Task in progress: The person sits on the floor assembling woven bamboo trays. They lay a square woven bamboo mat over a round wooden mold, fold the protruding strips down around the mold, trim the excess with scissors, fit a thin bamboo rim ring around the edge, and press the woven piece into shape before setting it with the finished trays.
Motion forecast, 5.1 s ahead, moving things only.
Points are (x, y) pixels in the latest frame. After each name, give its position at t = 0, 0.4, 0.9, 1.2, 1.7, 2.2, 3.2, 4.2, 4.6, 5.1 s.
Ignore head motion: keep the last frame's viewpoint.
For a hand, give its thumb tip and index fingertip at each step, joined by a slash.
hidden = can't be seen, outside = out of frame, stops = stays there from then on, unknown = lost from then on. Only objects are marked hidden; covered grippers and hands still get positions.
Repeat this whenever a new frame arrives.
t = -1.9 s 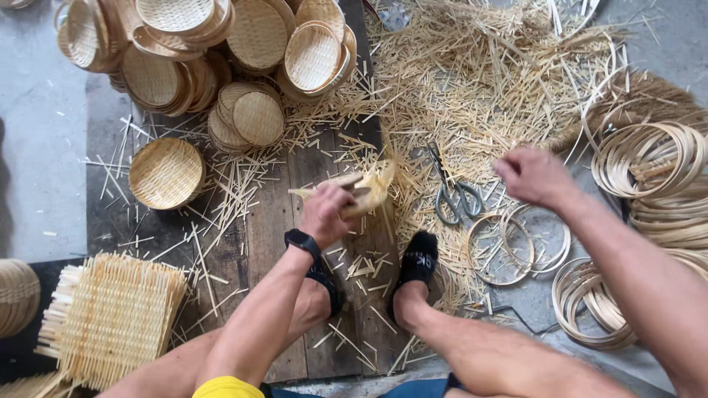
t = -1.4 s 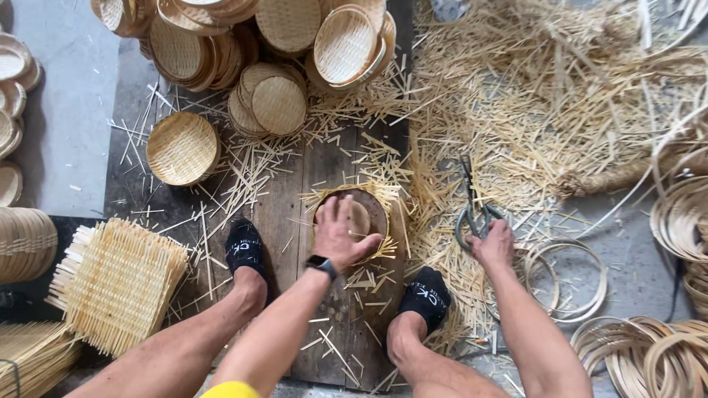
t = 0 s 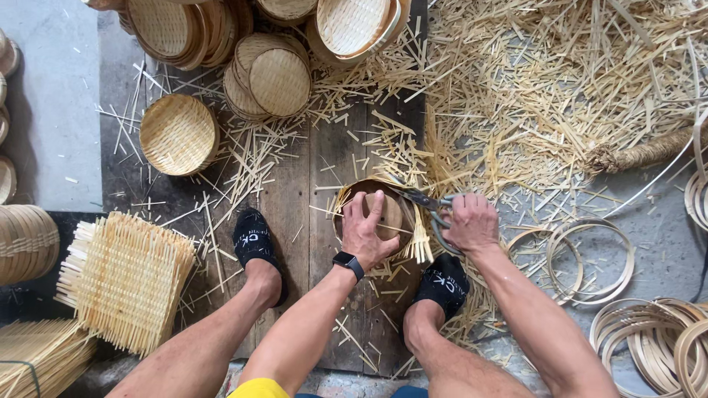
left hand: (393, 239)/(380, 189) (386, 252)/(393, 202) (393, 239)/(375, 189) (386, 247)/(382, 191) (370, 252)/(397, 204) (387, 245)/(393, 196) (382, 244)/(396, 199) (383, 243)/(391, 192) (396, 243)/(385, 188) (381, 249)/(400, 199)
right hand: (449, 213)/(462, 212) (452, 219)/(460, 206) (452, 209)/(461, 205) (442, 219)/(464, 203) (445, 211)/(458, 199) (453, 199)/(461, 197) (458, 208)/(471, 203) (451, 209)/(469, 201) (458, 212)/(467, 206) (453, 213)/(462, 199)

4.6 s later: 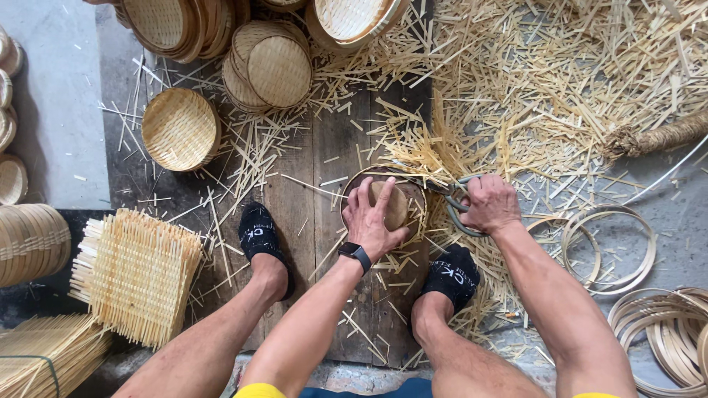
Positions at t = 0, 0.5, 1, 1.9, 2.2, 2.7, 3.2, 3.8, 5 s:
large metal scissors: (447, 190) (437, 186) (454, 194) (511, 168) stops
round wooden mold: (384, 207) (385, 207) (382, 209) (389, 217) (390, 219) (390, 218) (389, 221) (393, 216) (423, 212)
round woven bamboo tray: (384, 208) (386, 208) (382, 211) (390, 216) (393, 217) (392, 217) (393, 220) (396, 217) (386, 201)
left hand: (403, 234)/(392, 178) (389, 240)/(407, 190) (377, 240)/(411, 199) (381, 172)/(372, 167) (393, 178)/(386, 175) (388, 171)/(381, 167) (355, 212)/(351, 212) (375, 244)/(376, 242) (359, 186)/(363, 181)
right hand: (468, 201)/(478, 194) (463, 202)/(472, 187) (469, 200)/(481, 194) (453, 202)/(465, 189) (424, 206)/(428, 206) (427, 207)/(433, 205) (428, 224)/(430, 229) (422, 240)/(422, 241) (440, 219)/(436, 201)

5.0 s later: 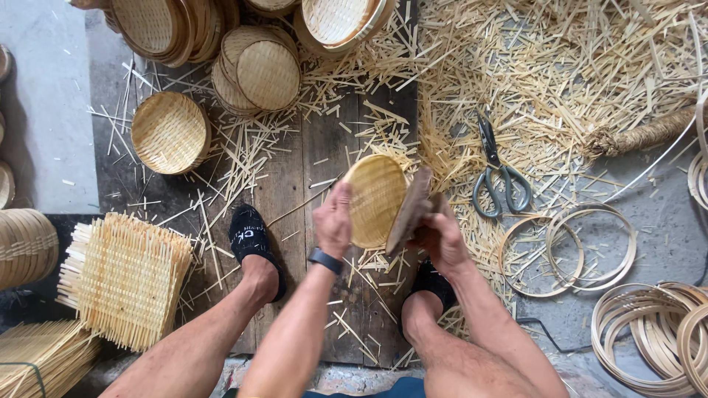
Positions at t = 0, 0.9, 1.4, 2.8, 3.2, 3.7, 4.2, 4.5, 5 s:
round wooden mold: (412, 212) (424, 224) (425, 215) (398, 193) (393, 191) (389, 192) hidden hidden hidden
round woven bamboo tray: (374, 201) (323, 168) (166, 127) stops
square woven bamboo mat: (133, 281) (133, 281) (133, 281) (133, 281) (138, 270) (123, 213) (366, 203) (378, 202) (405, 194)
left hand: (348, 188)/(353, 183) (321, 218)/(333, 201) (204, 165)/(206, 151) (200, 211)/(134, 181) (199, 272)/(177, 262) (180, 202)/(183, 197) (363, 216)/(338, 189) (317, 193)/(313, 191) (327, 193)/(323, 191)
right hand: (427, 219)/(424, 202) (467, 247)/(437, 221) (476, 220)/(456, 231) (416, 214)/(404, 211) (411, 212)/(400, 217) (444, 198)/(442, 198) (439, 193)/(430, 196) (451, 198)/(442, 197) (463, 195)/(463, 186)

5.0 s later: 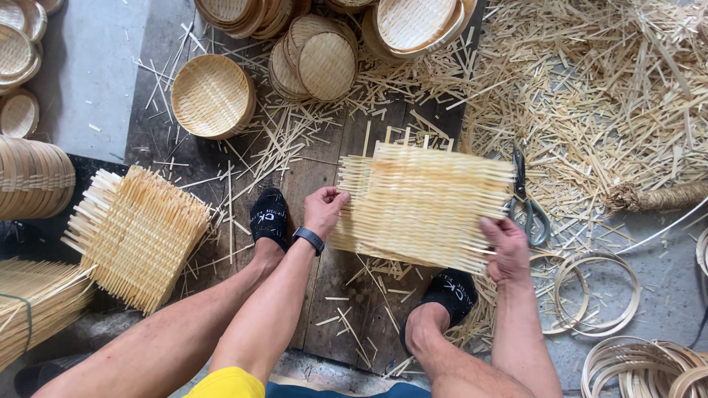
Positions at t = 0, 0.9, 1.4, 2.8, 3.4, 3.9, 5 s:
square woven bamboo mat: (436, 207) (158, 211) (167, 231) stops
thin bamboo rim ring: (596, 293) (596, 293) (596, 293) (601, 293) (669, 341) (579, 296) (437, 264)
left hand: (349, 191)/(346, 189) (296, 263)/(286, 245) (342, 203)/(314, 179) (314, 184)/(281, 163) (506, 249)/(527, 219) (439, 259)/(453, 238) (373, 155)/(393, 182)
right hand: (484, 220)/(485, 211) (430, 217)/(437, 207) (435, 220)/(440, 209) (544, 295)/(548, 294) (529, 265)/(527, 244) (446, 243)/(460, 231) (444, 177)/(449, 166)

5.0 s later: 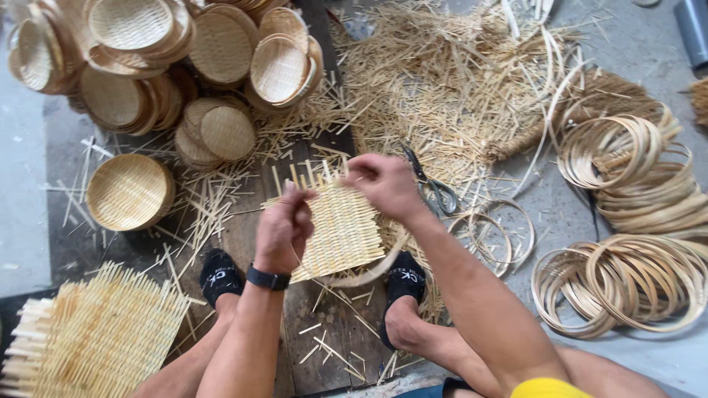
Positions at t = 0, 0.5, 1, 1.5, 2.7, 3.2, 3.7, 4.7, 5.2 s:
woven bamboo mat with long protruding strips: (329, 229) (329, 229) (329, 229) (329, 229) (329, 229) (329, 229) (322, 218) (331, 228) (336, 202)
thin bamboo rim ring: (352, 238) (331, 235) (335, 236) (330, 227) (332, 229) (336, 229) (339, 230) (339, 237) (342, 203)
left hand: (286, 185)/(310, 200) (294, 190)/(300, 207) (295, 193)/(299, 212) (294, 224)/(289, 216) (295, 234)/(289, 231) (298, 226)/(295, 227) (328, 197)/(327, 189) (328, 199)/(328, 205) (338, 214)/(331, 199)
right hand: (344, 179)/(347, 171) (367, 182)/(372, 205) (373, 179)/(371, 206) (365, 212)/(370, 206) (364, 214)/(367, 206) (367, 214)/(371, 207) (326, 270)/(319, 223) (338, 196)/(336, 199) (474, 172)/(479, 172)

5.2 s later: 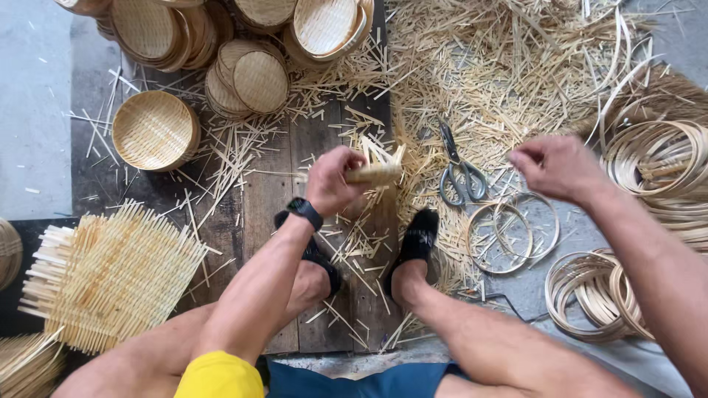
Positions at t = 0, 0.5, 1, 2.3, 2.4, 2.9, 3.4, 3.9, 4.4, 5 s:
large metal scissors: (456, 166) (453, 168) (460, 197) (409, 190) (403, 192) (406, 190) (397, 190) (403, 193) stops
woven bamboo mat with long protruding strips: (370, 171) (346, 206) (358, 203) (356, 212) (356, 213) (354, 207) stops
thin bamboo rim ring: (370, 174) (345, 206) (356, 204) stops
left hand: (363, 184)/(358, 167) (342, 221)/(332, 200) (375, 225)/(373, 187) (358, 237)/(363, 187) (353, 237)/(367, 188) (371, 222)/(354, 178) (370, 229)/(372, 190) (370, 240)/(381, 202) (368, 228)/(360, 181) (366, 233)/(376, 194)
right hand: (515, 160)/(518, 161) (450, 198)/(470, 179) (442, 217)/(457, 220) (419, 204)/(435, 189) (419, 208)/(431, 189) (420, 206)/(433, 190) (416, 201)/(428, 191) (428, 193)/(431, 192) (425, 195)/(430, 192) (424, 200)/(435, 192)

